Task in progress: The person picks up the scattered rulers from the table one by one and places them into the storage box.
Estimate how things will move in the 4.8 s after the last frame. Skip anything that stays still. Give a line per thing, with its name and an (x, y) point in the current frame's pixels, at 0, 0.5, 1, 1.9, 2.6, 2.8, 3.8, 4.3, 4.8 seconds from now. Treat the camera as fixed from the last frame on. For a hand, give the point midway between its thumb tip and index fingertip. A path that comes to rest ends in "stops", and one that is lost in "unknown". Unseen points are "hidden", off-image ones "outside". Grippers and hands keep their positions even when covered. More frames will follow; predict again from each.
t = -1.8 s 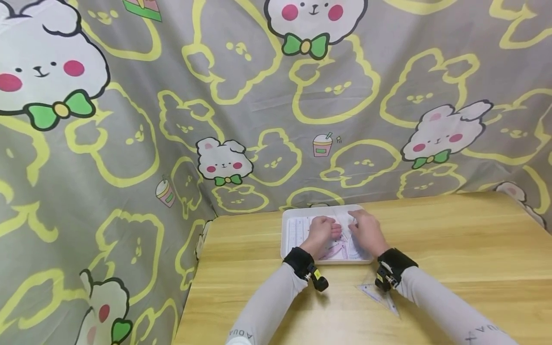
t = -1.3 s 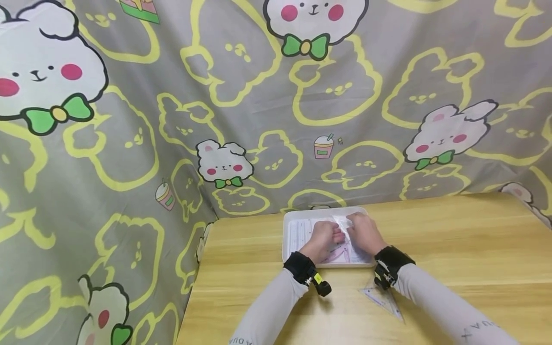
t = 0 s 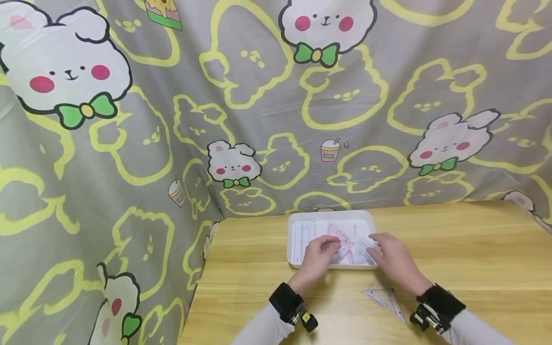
clear bluish triangle ruler: (386, 301) (386, 301) (384, 306) (384, 311) (382, 300) (370, 292) (336, 241) (327, 233) (324, 236)
left hand: (347, 244) (381, 290) (389, 309) (390, 318) (382, 309) (371, 297) (332, 247) (325, 237) (325, 233)
right hand: (376, 244) (388, 278) (393, 303) (398, 319) (394, 305) (387, 291) (352, 237) (344, 226) (343, 222)

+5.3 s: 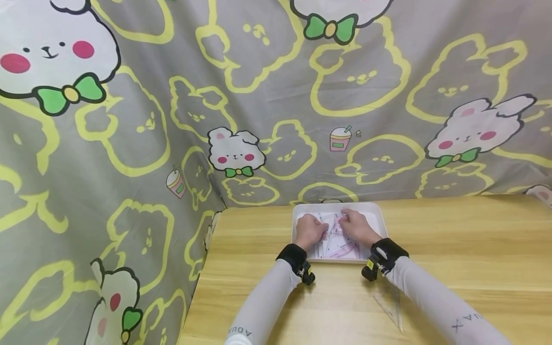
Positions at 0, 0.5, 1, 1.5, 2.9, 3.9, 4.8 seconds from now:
clear yellowish triangle ruler: (390, 305) (390, 305) (390, 305) (390, 305) (398, 304) (388, 308) (374, 246)
left hand: (332, 230) (331, 231) (346, 243) (376, 270) (407, 314) (387, 307) (364, 238)
right hand: (349, 216) (351, 215) (384, 225) (408, 267) (406, 308) (403, 309) (386, 250)

